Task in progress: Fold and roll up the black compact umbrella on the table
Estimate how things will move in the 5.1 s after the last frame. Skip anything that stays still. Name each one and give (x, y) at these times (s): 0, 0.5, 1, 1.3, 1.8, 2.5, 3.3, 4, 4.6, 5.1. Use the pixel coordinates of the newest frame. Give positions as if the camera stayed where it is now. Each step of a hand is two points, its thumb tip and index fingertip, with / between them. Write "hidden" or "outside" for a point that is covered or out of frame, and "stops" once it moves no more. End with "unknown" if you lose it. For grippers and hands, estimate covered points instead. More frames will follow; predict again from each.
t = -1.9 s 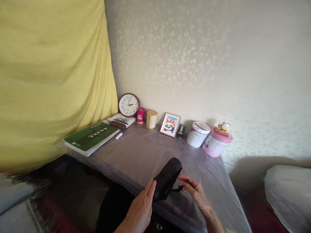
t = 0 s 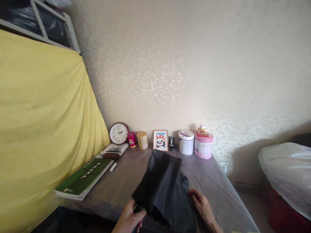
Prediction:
black compact umbrella: (164, 190) (164, 191) (167, 190) (174, 194) (176, 196) (178, 197) (178, 197) (180, 199) (178, 196) (175, 195)
left hand: (146, 208)/(145, 206) (150, 216)/(150, 215) (161, 216)/(160, 202) (160, 219)/(160, 196) (161, 221)/(160, 192) (162, 224)/(168, 204) (165, 216)/(172, 198) (164, 227)/(168, 198) (166, 231)/(167, 198) (170, 229)/(168, 200)

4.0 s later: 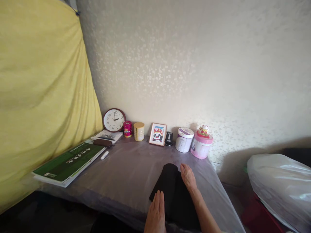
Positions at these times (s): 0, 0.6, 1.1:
right hand: (181, 168)/(177, 167) (188, 191)/(187, 190) (163, 176)/(163, 175)

